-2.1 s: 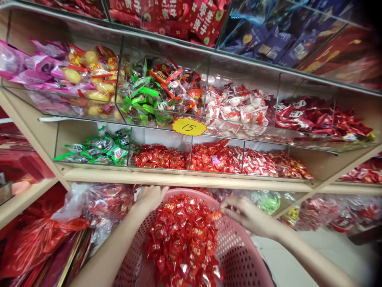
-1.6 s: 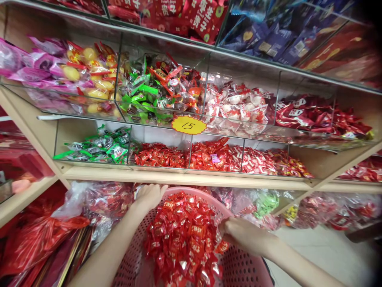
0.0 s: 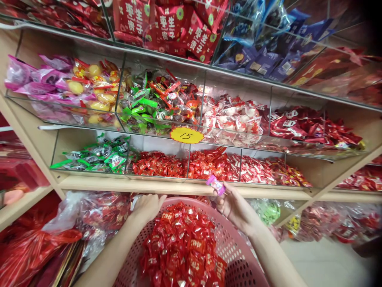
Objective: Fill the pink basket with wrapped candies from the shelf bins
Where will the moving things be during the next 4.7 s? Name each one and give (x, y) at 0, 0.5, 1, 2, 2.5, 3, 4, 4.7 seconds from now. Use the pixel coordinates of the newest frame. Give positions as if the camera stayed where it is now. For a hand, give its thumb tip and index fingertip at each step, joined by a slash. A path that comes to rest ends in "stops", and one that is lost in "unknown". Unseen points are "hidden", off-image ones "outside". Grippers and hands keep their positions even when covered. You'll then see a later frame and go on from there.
pink plastic basket: (189, 249) (184, 256) (183, 254) (187, 253) (187, 257) (188, 259) (188, 250) (189, 251)
purple wrapped candy: (216, 185) (205, 202) (197, 215) (200, 218) stops
small red and white wrapped candy: hidden hidden hidden hidden (224, 188) (226, 247) hidden hidden
right hand: (224, 184)/(217, 189) (207, 209)/(206, 211) (204, 212)/(203, 206) (227, 172)/(227, 176) (233, 183)/(230, 186) (226, 236)/(232, 249) (218, 174)/(213, 171) (222, 170)/(220, 172)

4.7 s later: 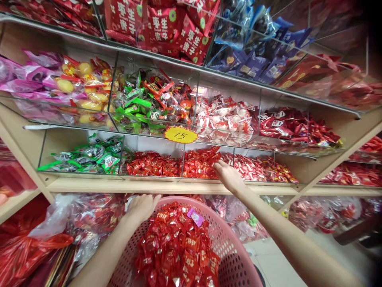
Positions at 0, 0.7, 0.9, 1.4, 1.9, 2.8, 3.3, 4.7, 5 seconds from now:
pink plastic basket: (184, 249) (183, 254) (183, 253) (183, 250) (184, 250) (184, 245) (185, 237) (184, 240) (191, 247)
purple wrapped candy: (195, 217) (196, 217) (195, 217) (196, 217) (195, 217) (196, 217) (198, 218) (200, 219) (207, 220)
red wrapped candy: (214, 165) (213, 230) hidden hidden hidden hidden hidden hidden hidden
left hand: (160, 195)/(151, 203) (161, 195)/(152, 203) (160, 195)/(152, 203) (161, 195)/(152, 201) (160, 195)/(151, 203) (162, 196)/(152, 204) (164, 195)/(154, 203) (166, 195)/(155, 206) (170, 202)/(159, 209)
right hand: (216, 169)/(214, 170) (216, 229)/(217, 236) (215, 229)/(216, 235) (219, 189)/(217, 191) (220, 172)/(222, 169) (216, 171)/(219, 160) (216, 199)/(208, 189) (209, 202)/(205, 200) (239, 240)/(234, 220)

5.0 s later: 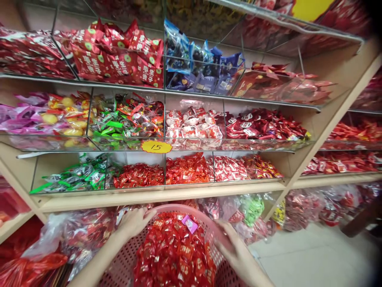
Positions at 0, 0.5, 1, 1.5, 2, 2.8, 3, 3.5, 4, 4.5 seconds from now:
pink plastic basket: (174, 252) (179, 245) (184, 238) (180, 235) (173, 230) (177, 232) (177, 238) (178, 243) (175, 243) (178, 235)
purple wrapped candy: (190, 224) (198, 222) (199, 211) (195, 209) (186, 206) (185, 210) (186, 210) (188, 212) stops
left hand: (155, 210)/(147, 218) (148, 222)/(151, 213) (139, 220)/(142, 211) (136, 221)/(140, 213) (143, 208)/(145, 206) (151, 204)/(144, 213) (151, 205)/(145, 215) (169, 193)/(158, 203) (164, 202)/(158, 206) (162, 202)/(161, 195)

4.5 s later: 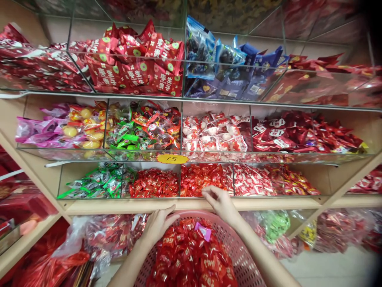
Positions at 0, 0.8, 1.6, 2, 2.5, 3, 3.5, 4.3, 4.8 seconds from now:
pink plastic basket: (193, 255) (190, 256) (192, 260) (200, 269) (200, 269) (199, 269) (199, 278) (194, 263) (196, 257)
purple wrapped candy: (203, 231) (201, 230) (201, 230) (197, 227) (201, 230) (200, 230) (199, 236) (194, 236) (194, 234)
red wrapped candy: hidden hidden (194, 188) (208, 231) hidden hidden hidden hidden hidden
left hand: (177, 217)/(175, 206) (176, 216)/(175, 206) (175, 217)/(174, 206) (176, 217)/(175, 207) (176, 218)/(174, 206) (175, 219)/(174, 206) (173, 224)/(168, 213) (180, 212)/(170, 220) (176, 218)/(168, 214)
right hand: (203, 198)/(201, 199) (186, 187)/(188, 190) (192, 185)/(191, 188) (216, 219)/(216, 225) (225, 232)/(225, 239) (226, 235)/(223, 238) (241, 247)/(231, 230) (232, 243)/(224, 228) (220, 193)/(214, 191)

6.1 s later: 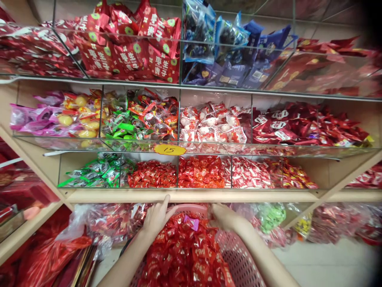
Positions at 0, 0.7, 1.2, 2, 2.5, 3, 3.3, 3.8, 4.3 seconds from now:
red wrapped candy: hidden hidden hidden (200, 175) (203, 207) (202, 216) hidden hidden hidden
right hand: (214, 222)/(212, 224) (185, 184)/(194, 182) (189, 186)/(194, 184) (195, 178)/(197, 176) (200, 213)/(197, 208) (208, 222)/(198, 215) (200, 210)/(198, 206) (192, 186)/(199, 184) (201, 185)/(200, 183)

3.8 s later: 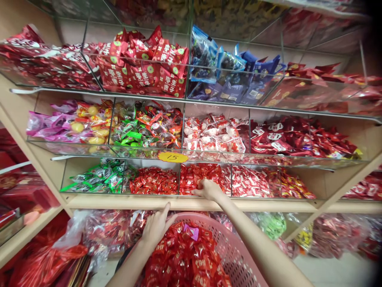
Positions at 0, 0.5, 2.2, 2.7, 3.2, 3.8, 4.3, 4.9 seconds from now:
pink plastic basket: (192, 255) (194, 256) (193, 262) (191, 258) (190, 257) (190, 257) (190, 255) (192, 265)
red wrapped candy: hidden hidden hidden hidden hidden hidden (195, 175) (196, 213)
right hand: (194, 193)/(200, 192) (202, 193)/(201, 190) (229, 264)/(215, 262) (188, 189)/(189, 177) (180, 189)/(182, 180) (182, 184)/(181, 180) (195, 173)/(193, 173) (200, 206)/(197, 210)

